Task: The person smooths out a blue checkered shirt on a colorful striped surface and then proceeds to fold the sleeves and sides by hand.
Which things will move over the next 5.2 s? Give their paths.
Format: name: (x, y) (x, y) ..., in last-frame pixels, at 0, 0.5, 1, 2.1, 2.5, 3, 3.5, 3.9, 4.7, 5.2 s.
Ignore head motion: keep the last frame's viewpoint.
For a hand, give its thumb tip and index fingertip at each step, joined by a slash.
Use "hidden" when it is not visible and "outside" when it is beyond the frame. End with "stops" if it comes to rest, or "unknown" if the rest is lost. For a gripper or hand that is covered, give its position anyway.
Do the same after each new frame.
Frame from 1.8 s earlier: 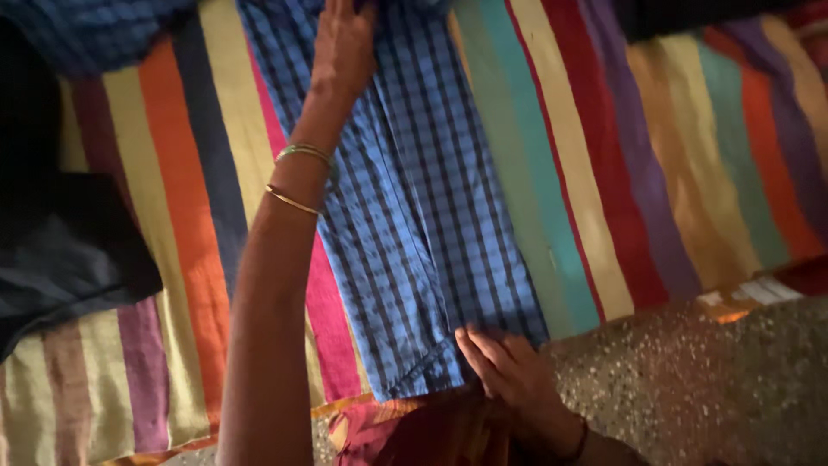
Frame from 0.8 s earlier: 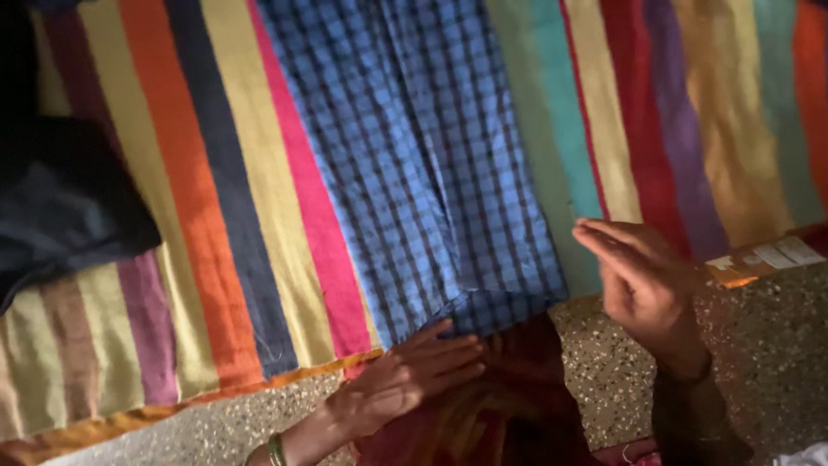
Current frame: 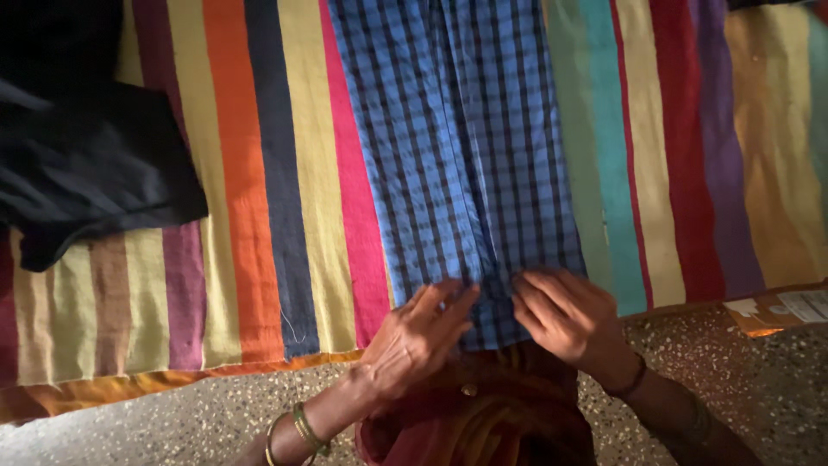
blue checkered shirt: (440, 39) (435, 32) (430, 14) (421, 5) outside outside (434, 7) (433, 7) (441, 15) (444, 9)
left hand: (466, 321)/(476, 288) (487, 307)/(496, 280) (528, 344)/(552, 309) (485, 198)/(488, 179) (487, 197)/(489, 186) (488, 201)/(489, 192) (484, 188)/(482, 189) (484, 190)/(482, 188) (500, 220)/(503, 198) (503, 227)/(511, 205)
right hand: (513, 295)/(518, 281) (515, 311)/(516, 287) (549, 250)/(537, 209) outside outside outside outside outside outside outside

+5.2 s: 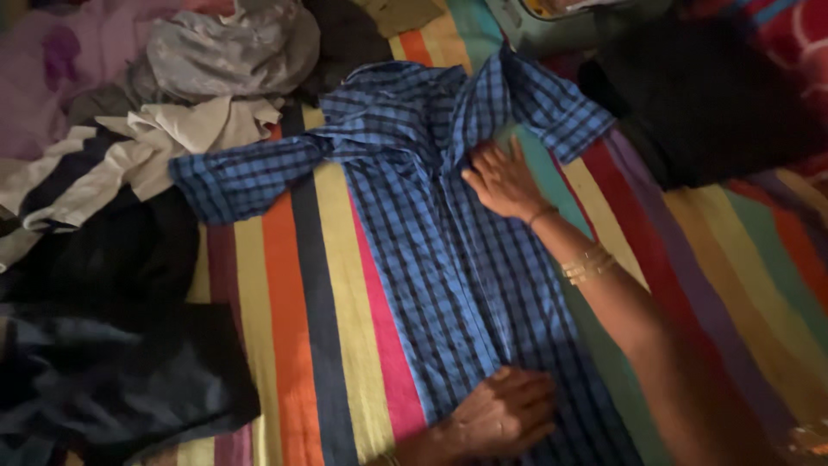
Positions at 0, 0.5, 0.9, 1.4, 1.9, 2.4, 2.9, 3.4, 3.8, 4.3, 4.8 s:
blue checkered shirt: (457, 241) (458, 246) (450, 239) (448, 245) (452, 240) (450, 245) (451, 253) (450, 257) (455, 259) (447, 249) (439, 248)
left hand: (547, 431)/(550, 406) (549, 426)/(546, 408) (545, 420)/(549, 399) (544, 418)/(545, 401) (546, 419)/(547, 400) (548, 445)/(547, 429) (550, 438)/(561, 399) (557, 290)/(549, 241) (559, 294)/(545, 238) (566, 366)/(578, 317) outside/(622, 416)
right hand: (466, 176)/(472, 149) (463, 164)/(466, 139) (454, 225)/(450, 188) (454, 219)/(462, 185) (466, 212)/(476, 175) (474, 237)/(481, 197) (496, 325)/(505, 277) (514, 333)/(530, 299) (540, 418)/(559, 359) (631, 455)/(599, 429) (674, 407)/(629, 392)

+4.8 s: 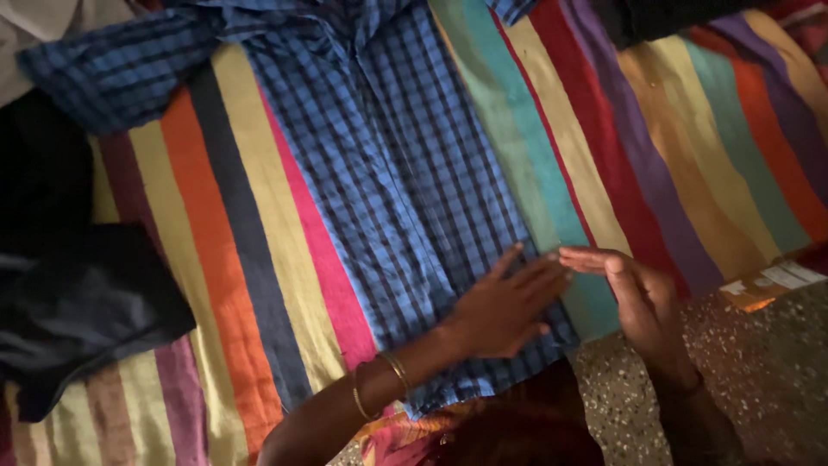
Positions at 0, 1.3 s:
left hand: (549, 330)/(568, 276) (530, 307)/(544, 262)
right hand: (614, 256)/(574, 251) (386, 44)/(406, 20)

